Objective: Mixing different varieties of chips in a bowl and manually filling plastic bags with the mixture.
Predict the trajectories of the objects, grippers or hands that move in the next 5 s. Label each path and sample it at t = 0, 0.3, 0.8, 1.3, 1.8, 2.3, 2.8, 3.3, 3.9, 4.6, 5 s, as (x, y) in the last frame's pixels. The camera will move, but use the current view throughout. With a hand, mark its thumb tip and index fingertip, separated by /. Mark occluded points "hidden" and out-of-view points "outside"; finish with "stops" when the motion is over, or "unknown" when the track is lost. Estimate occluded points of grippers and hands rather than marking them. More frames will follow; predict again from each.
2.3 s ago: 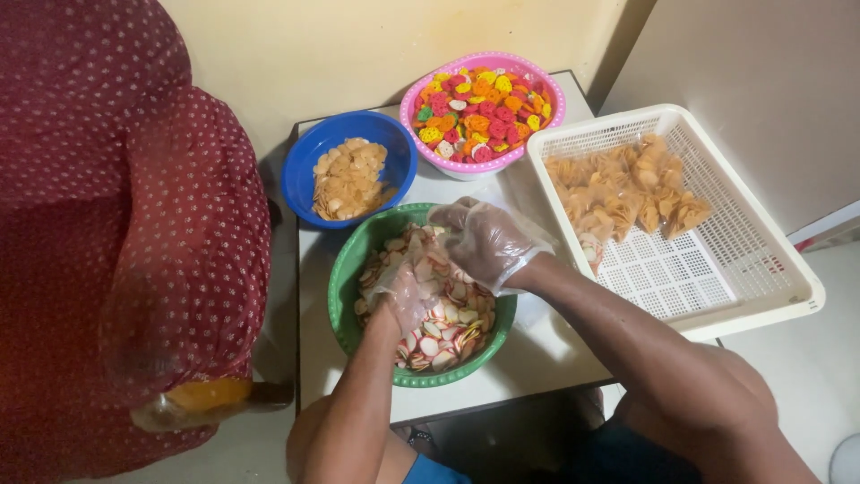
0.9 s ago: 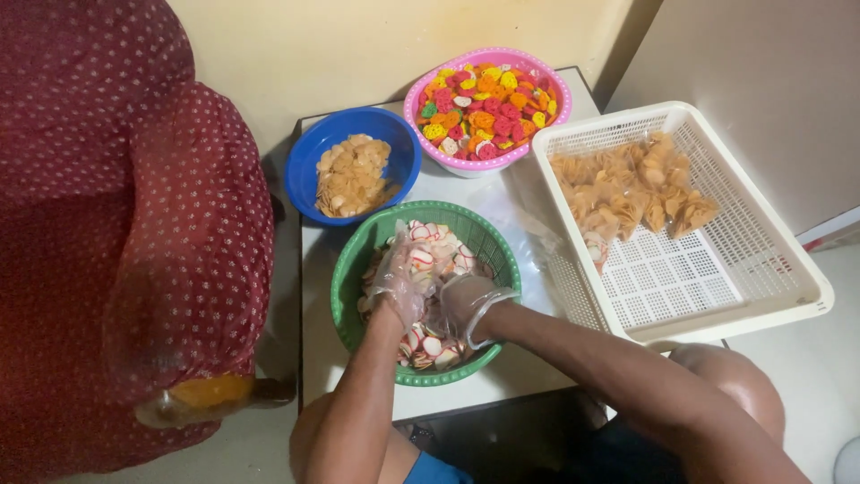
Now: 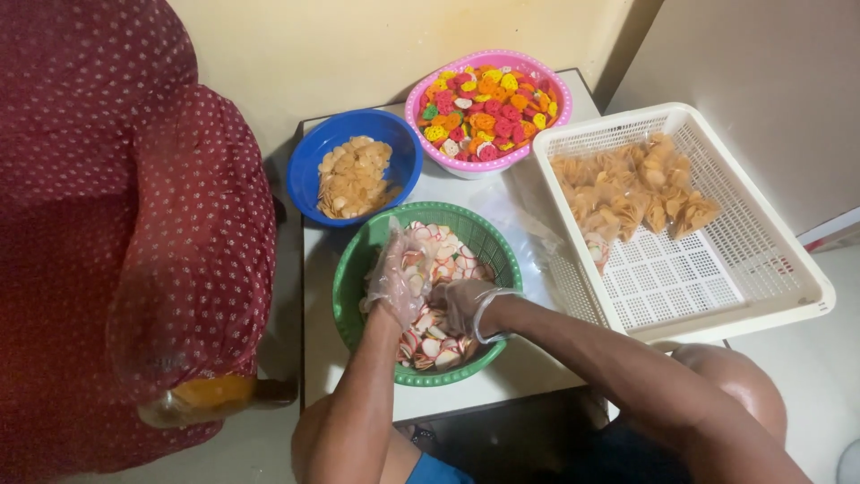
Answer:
left hand: (396, 224)/(421, 241) (398, 225)/(418, 248) (394, 227)/(420, 244) (391, 232)/(419, 245) (387, 233)/(407, 238) (392, 225)/(417, 236) (403, 223)/(432, 243) (407, 222)/(439, 254) (403, 230)/(426, 249) stops
right hand: (446, 328)/(447, 310) (459, 327)/(455, 311) (471, 312)/(468, 298) (426, 302)/(434, 302) (455, 301)/(443, 298) (461, 226)/(450, 215) (437, 256)/(426, 249) (438, 234)/(428, 225) (444, 319)/(459, 305) (452, 322)/(440, 312) (465, 291)/(454, 287)

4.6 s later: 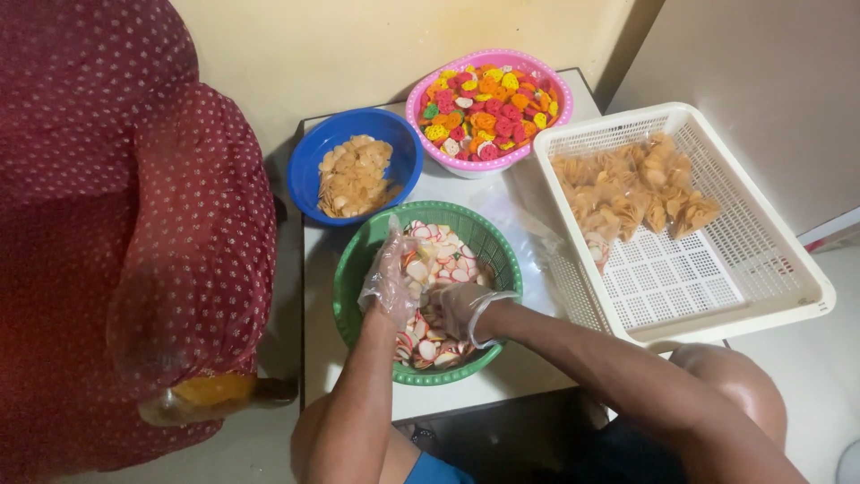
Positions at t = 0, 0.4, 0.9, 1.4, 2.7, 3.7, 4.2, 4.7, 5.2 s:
small clear plastic bag of red-edged chips: (418, 269) (419, 268) (420, 266) (438, 271) (437, 266) (432, 268) (422, 269) stops
left hand: (398, 227)/(420, 240) (398, 227)/(422, 244) (407, 222)/(429, 241) (431, 233)/(456, 253) (431, 227)/(456, 249) (414, 207)/(453, 219) (397, 220)/(427, 241) (394, 223)/(426, 233) (387, 223)/(422, 236)
right hand: (453, 321)/(441, 311) (466, 290)/(455, 286) (449, 271)/(443, 266) (441, 233)/(432, 221) (442, 237)/(440, 236) (447, 220)/(437, 199) (454, 308)/(456, 278) (444, 314)/(448, 307) (474, 290)/(462, 293)

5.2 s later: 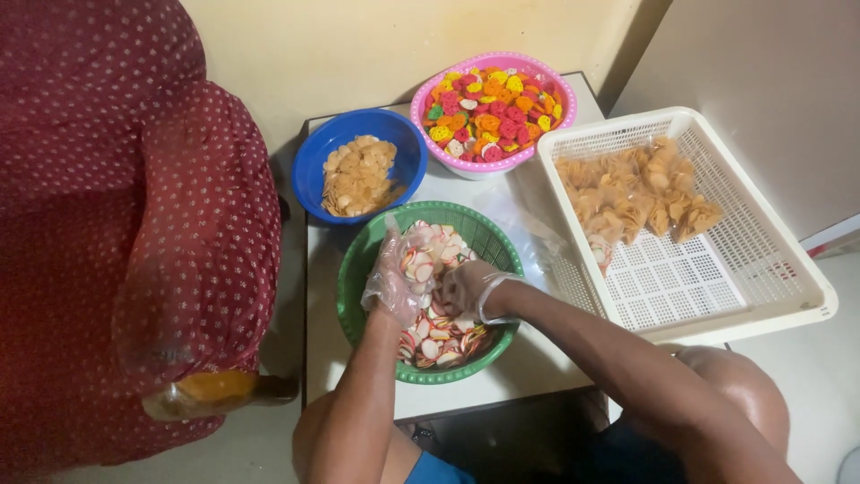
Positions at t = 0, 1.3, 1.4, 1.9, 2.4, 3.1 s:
small clear plastic bag of red-edged chips: (422, 269) (437, 270) (436, 272) (450, 273) (445, 271) (534, 262)
left hand: (391, 222)/(425, 236) (429, 233)/(446, 250) (442, 234)/(450, 248) (451, 235)/(448, 267) (437, 232)/(453, 242) (478, 221)/(502, 244)
right hand: (476, 291)/(464, 294) (454, 237)/(442, 217) (457, 250)/(447, 229) (455, 240)/(455, 238) (469, 268)/(465, 246) (550, 247)/(541, 248)

